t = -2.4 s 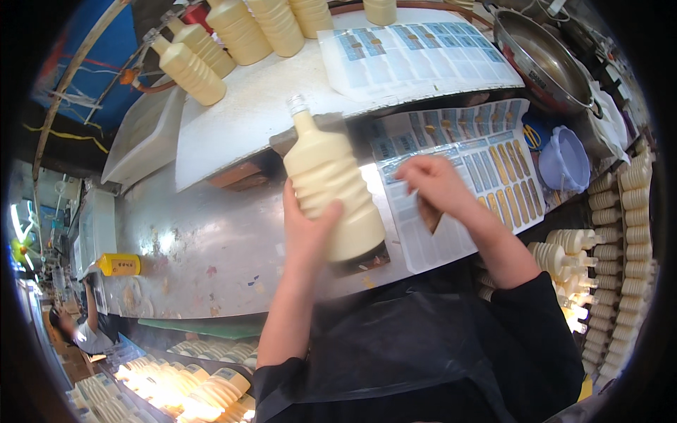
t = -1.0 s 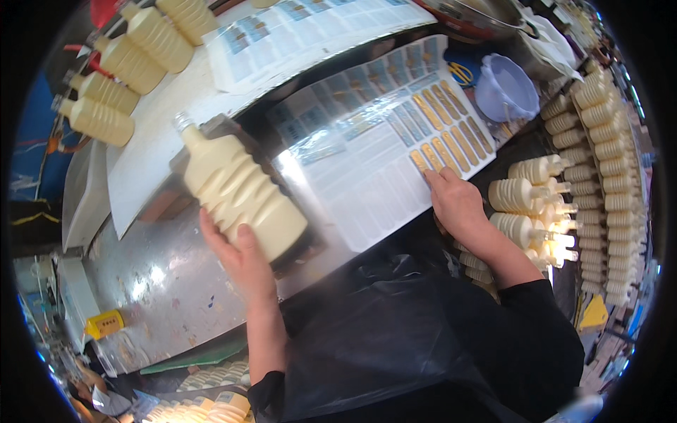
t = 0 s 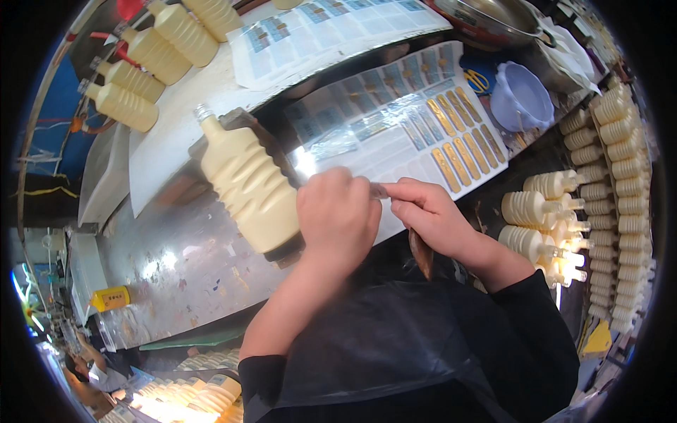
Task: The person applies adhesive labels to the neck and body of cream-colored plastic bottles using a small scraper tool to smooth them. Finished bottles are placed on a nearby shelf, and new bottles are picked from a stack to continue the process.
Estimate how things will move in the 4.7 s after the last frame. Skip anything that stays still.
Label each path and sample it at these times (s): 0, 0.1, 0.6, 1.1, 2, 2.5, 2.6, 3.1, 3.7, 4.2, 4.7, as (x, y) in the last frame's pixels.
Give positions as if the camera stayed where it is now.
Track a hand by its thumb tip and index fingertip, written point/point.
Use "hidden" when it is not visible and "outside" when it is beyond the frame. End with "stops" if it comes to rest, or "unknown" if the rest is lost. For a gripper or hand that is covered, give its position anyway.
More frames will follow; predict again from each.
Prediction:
flat brown scraper: (421, 251) (403, 242) (297, 181) (289, 178) (293, 166) (293, 181) (292, 181) (293, 180) (297, 175) (296, 177) (296, 171)
gold label strip: (379, 190) (345, 196) (211, 163) (214, 156) (217, 152) stops
left hand: (369, 198)/(364, 187) (344, 194)/(340, 192) (216, 173)/(214, 179) (220, 170)/(219, 180) (223, 170)/(216, 179) (218, 172)/(215, 176) (218, 173)/(214, 176) (223, 175)/(218, 184) (221, 172)/(213, 176) stops
right hand: (392, 203)/(372, 186) (371, 199)/(350, 168) (250, 142)/(260, 148) (249, 141)/(260, 145) (249, 126)/(252, 125) (249, 146)/(253, 142) (247, 147)/(252, 142) (247, 149)/(253, 140) (250, 134)/(246, 137) stops

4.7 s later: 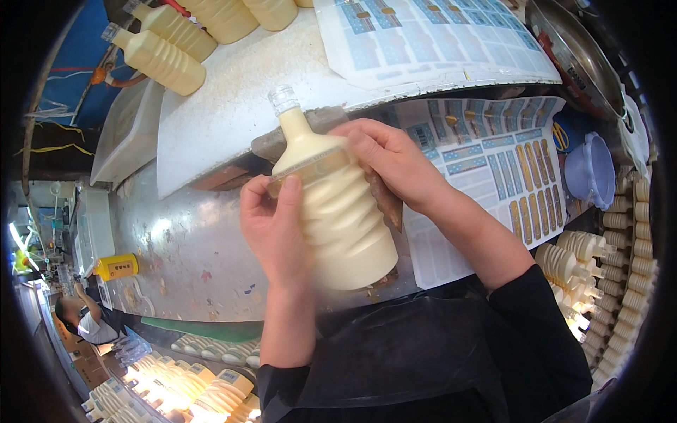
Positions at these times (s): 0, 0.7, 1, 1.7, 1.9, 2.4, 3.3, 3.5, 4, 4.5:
flat brown scraper: (387, 199) (355, 161) (383, 144) (381, 213) (375, 216) (378, 214) (388, 212) (387, 214) (355, 178) (296, 201)
gold label strip: (314, 168) (309, 169) (315, 168) (313, 169) (316, 167) (320, 166) (329, 162) (332, 161) (336, 160) (339, 159)
left hand: (286, 179)/(279, 180) (287, 177)/(281, 178) (281, 178)/(281, 179) (279, 173)/(282, 177) (270, 167)/(289, 162) (273, 167)/(302, 160) (270, 169)/(301, 156) (285, 164)/(304, 155) (286, 169)/(303, 158) (279, 176)/(303, 157)
right hand: (341, 142)/(331, 138) (362, 144)/(353, 116) (387, 152)/(390, 126) (344, 152)/(347, 134) (330, 169)/(345, 134) (332, 171)/(349, 136) (340, 164)/(352, 137) (340, 164)/(352, 137) (359, 172)/(343, 163) (328, 227)/(297, 217)

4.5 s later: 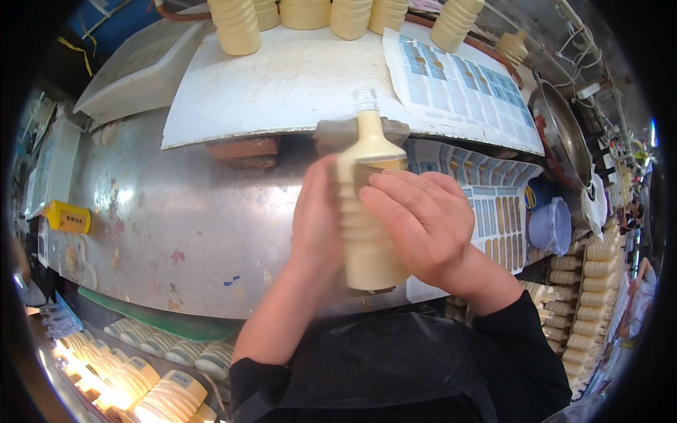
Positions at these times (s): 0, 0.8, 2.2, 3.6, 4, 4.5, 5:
flat brown scraper: (369, 184) (354, 195) (380, 120) (407, 133) (405, 133) (363, 120) (334, 105)
gold label strip: (381, 166) (383, 167) hidden (363, 169) (358, 169) hidden hidden
left hand: (319, 164)/(344, 156) (322, 164)/(344, 156) (319, 163)/(347, 155) (355, 217)/(323, 162) (369, 228)/(321, 178) (393, 223)/(362, 184) (385, 218)/(360, 186)
right hand: (386, 216)/(374, 197) (379, 219)/(362, 204) (390, 132)/(394, 93) (413, 140)/(419, 113) (411, 136)/(416, 111) (373, 131)/(374, 106) (328, 133)/(328, 121)

